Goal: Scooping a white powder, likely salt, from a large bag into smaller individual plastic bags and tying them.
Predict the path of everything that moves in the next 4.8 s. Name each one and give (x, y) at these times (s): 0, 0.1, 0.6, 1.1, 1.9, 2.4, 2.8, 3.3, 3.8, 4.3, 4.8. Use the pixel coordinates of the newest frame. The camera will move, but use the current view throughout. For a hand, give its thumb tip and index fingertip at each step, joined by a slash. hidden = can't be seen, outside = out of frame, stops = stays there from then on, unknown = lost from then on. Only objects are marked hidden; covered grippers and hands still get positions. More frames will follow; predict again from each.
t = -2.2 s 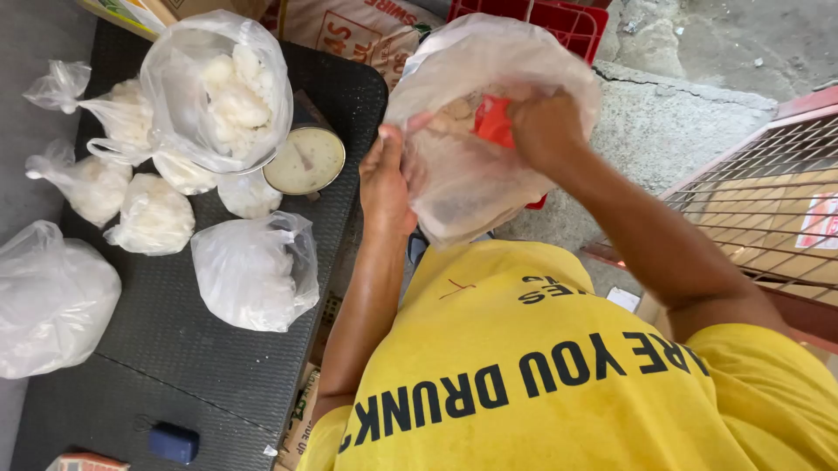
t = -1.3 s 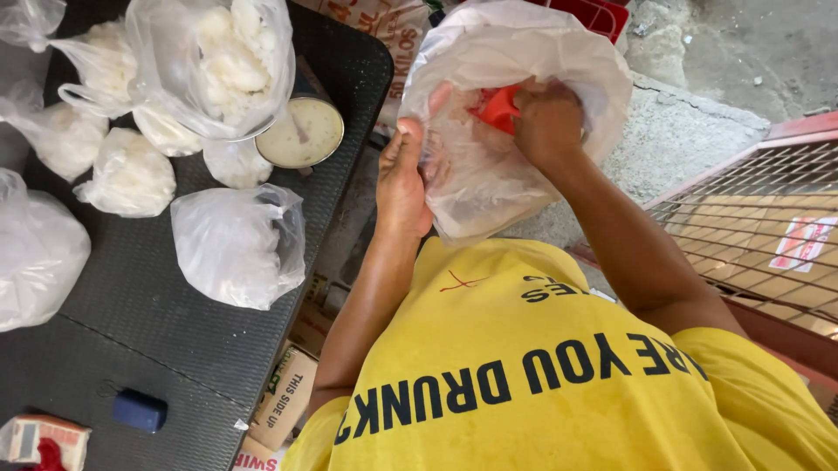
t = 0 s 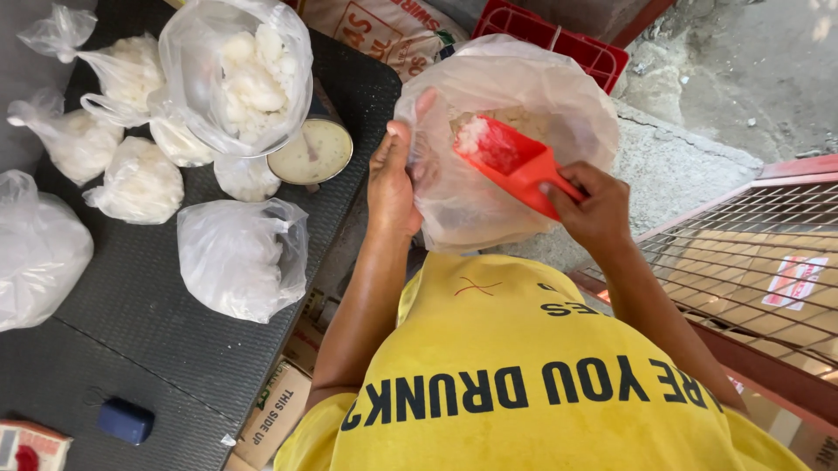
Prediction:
red plastic scoop: (513, 160) (521, 169) (426, 96) (228, 90) (209, 121) (192, 90) (262, 56) (511, 166) (528, 163) (477, 148) (479, 155)
large translucent supply bag of white powder: (504, 144) (497, 142) (450, 163) (450, 163) (450, 163) (450, 163) (450, 163) (467, 148) (487, 153) (491, 146) (498, 148)
left hand: (394, 123)/(431, 100) (381, 117)/(411, 94) (295, 135)/(272, 114) (201, 145)/(177, 112) (197, 150)/(169, 102) (202, 146)/(155, 102) (200, 153)/(181, 136) (436, 138)/(381, 97) (451, 119)/(457, 128) (445, 127)/(445, 153) (450, 131)/(452, 152)
right hand: (546, 187)/(559, 175) (556, 195)/(568, 185) (485, 114)/(504, 106) (263, 91)/(257, 72) (232, 99)/(220, 98) (210, 66)/(198, 60) (308, 49)/(350, 39) (541, 191)/(560, 173) (548, 180)/(561, 174) (490, 164)/(500, 152) (487, 168)/(497, 154)

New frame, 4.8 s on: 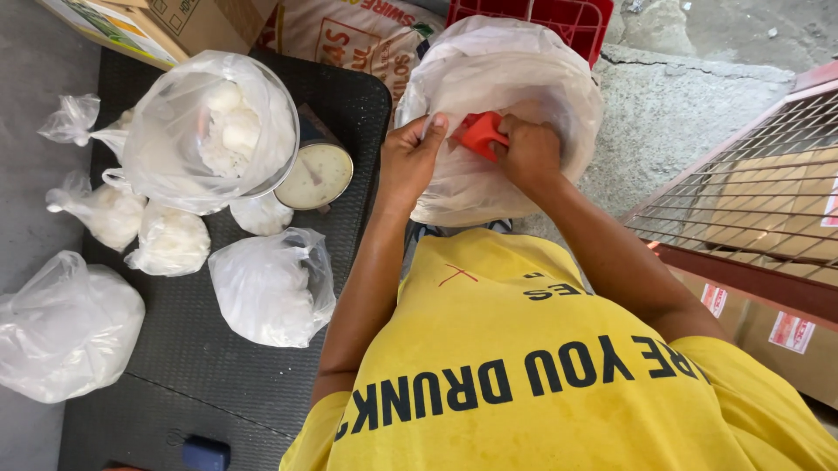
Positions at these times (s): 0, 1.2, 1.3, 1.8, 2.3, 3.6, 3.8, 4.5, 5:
red plastic scoop: (482, 133) (514, 160) (523, 167) (378, 109) (187, 145) (184, 148) (202, 134) (528, 167) (515, 123)
large translucent supply bag of white powder: (498, 123) (500, 127) (497, 126) (463, 160) (463, 160) (463, 160) (463, 160) (491, 129) (479, 144)
left hand: (442, 116)/(450, 136) (434, 101)/(434, 123) (429, 102)/(429, 115) (266, 167)/(245, 151) (213, 191)/(170, 175) (231, 198)/(173, 169) (204, 198)/(137, 176) (435, 134)/(429, 124) (401, 141)/(424, 136)
right hand: (493, 145)/(501, 128) (538, 184)/(555, 174) (552, 194)/(572, 181) (440, 130)/(460, 118) (224, 139)/(220, 125) (229, 154)/(227, 129) (244, 133)/(240, 112) (564, 174)/(578, 164) (531, 129)/(545, 112)

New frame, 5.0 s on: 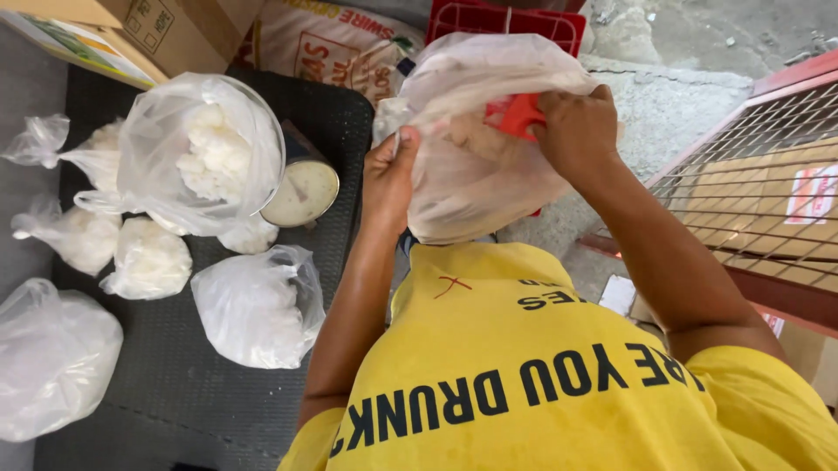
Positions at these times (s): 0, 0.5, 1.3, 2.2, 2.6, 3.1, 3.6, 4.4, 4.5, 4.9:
red plastic scoop: (517, 116) (542, 132) (477, 127) (494, 125) (452, 82) (506, 145) (498, 136) (480, 137) (492, 148) (536, 166)
large translucent supply bag of white powder: (484, 136) (501, 128) (497, 126) (496, 126) (497, 114) (494, 131) (491, 134) (491, 131) (489, 129) (481, 129)
left hand: (410, 132)/(431, 127) (438, 156)/(437, 187) (428, 149)/(442, 174) (426, 149)/(441, 150) (477, 173)/(465, 198) (428, 146)/(437, 158) (436, 156)/(444, 140) (432, 145)/(444, 141) (431, 144)/(443, 138) (393, 106)/(401, 102)
right hand: (534, 123)/(547, 105) (526, 146)/(535, 134) (473, 137)/(485, 122) (502, 142)/(516, 128) (466, 150)/(481, 93) (517, 162)/(532, 158) (510, 154)/(512, 148) (492, 150)/(504, 133) (508, 163)/(523, 145) (572, 196)/(584, 186)

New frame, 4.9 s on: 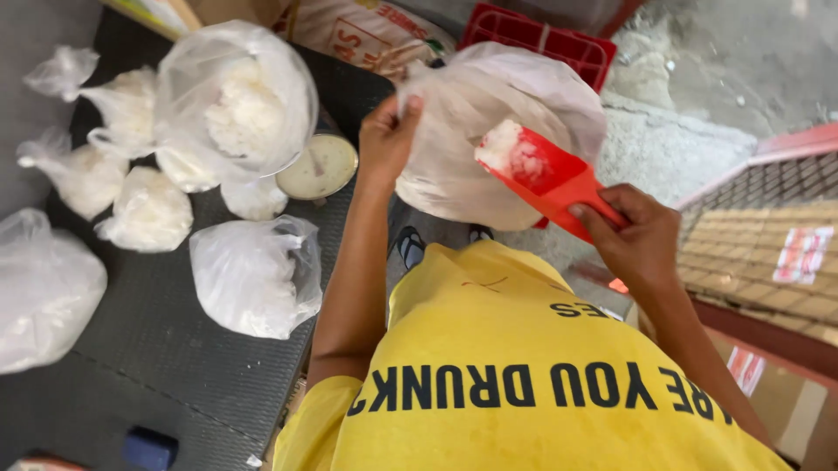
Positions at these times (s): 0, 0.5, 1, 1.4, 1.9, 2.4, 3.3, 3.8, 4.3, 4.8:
red plastic scoop: (547, 177) (340, 77) (235, 86) (242, 85) (227, 87) (257, 57) (536, 134) (546, 114) (543, 133) (521, 143)
large translucent supply bag of white powder: (498, 136) (450, 157) (450, 157) (450, 157) (450, 157) (450, 157) (491, 129) (502, 129) (499, 133) (512, 140)
left hand: (417, 101)/(424, 99) (228, 126)/(211, 107) (205, 148)/(164, 110) (205, 155)/(157, 112) (212, 152)/(160, 113) (173, 143)/(105, 119) (415, 126)/(417, 99) (453, 128)/(447, 105) (415, 132)/(410, 81) (455, 139)/(464, 117)
right hand: (579, 209)/(590, 201) (400, 91)/(418, 80) (266, 89)/(260, 71) (281, 76)/(267, 69) (279, 79)/(257, 69) (304, 50)/(308, 23) (555, 142)/(569, 131) (558, 126)/(575, 120) (565, 142)/(579, 132) (536, 159)/(546, 152)

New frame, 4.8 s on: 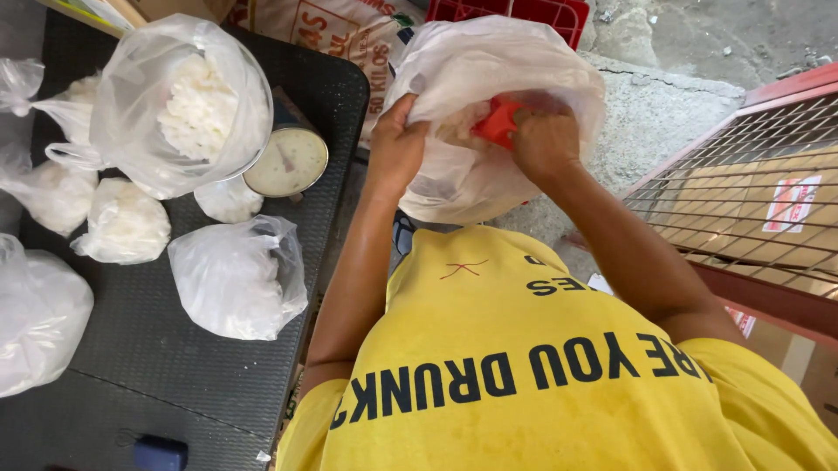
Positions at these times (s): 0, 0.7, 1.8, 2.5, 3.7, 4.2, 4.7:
red plastic scoop: (498, 120) (507, 126) (299, 74) (176, 117) (154, 111) (185, 98) (492, 105)
large translucent supply bag of white powder: (487, 118) (497, 118) (460, 129) stops
left hand: (428, 123)/(434, 99) (450, 99)/(460, 103) (118, 189)/(72, 176) (160, 187)/(113, 152) (164, 179)/(114, 149) (166, 175)/(101, 158) (364, 145)/(332, 106)
right hand: (514, 135)/(523, 127) (524, 142)/(537, 129) (365, 78)/(382, 61) (205, 107)/(194, 89) (196, 104)/(185, 85) (237, 82)/(230, 61) (561, 122)/(565, 120)

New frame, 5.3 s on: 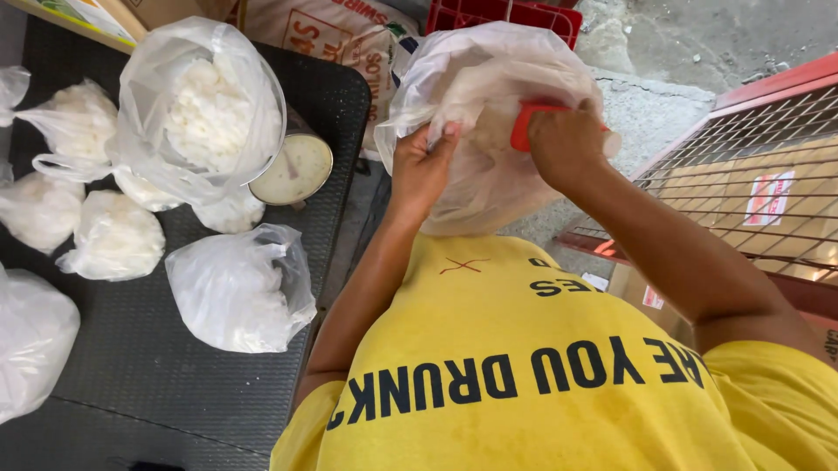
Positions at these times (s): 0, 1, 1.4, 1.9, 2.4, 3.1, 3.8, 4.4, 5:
red plastic scoop: (530, 126) (506, 138) (511, 144) (237, 78) (196, 108) (179, 114) (175, 111) (146, 109) (318, 60)
large translucent supply bag of white powder: (491, 128) (494, 122) (480, 114) (449, 147) stops
left hand: (454, 126)/(464, 127) (424, 106)/(434, 109) (392, 114)/(365, 85) (129, 181)/(81, 157) (154, 183)/(97, 150) (155, 176)/(103, 148) (154, 175)/(103, 149) (157, 170)/(99, 146) (195, 138)/(132, 123)
right hand: (545, 137)/(544, 136) (529, 159)/(541, 150) (556, 170)/(562, 161) (295, 83)/(318, 55) (228, 113)/(231, 86) (220, 115)/(235, 91) (221, 114)/(214, 88) (200, 108)/(207, 80) (353, 68)/(377, 56)

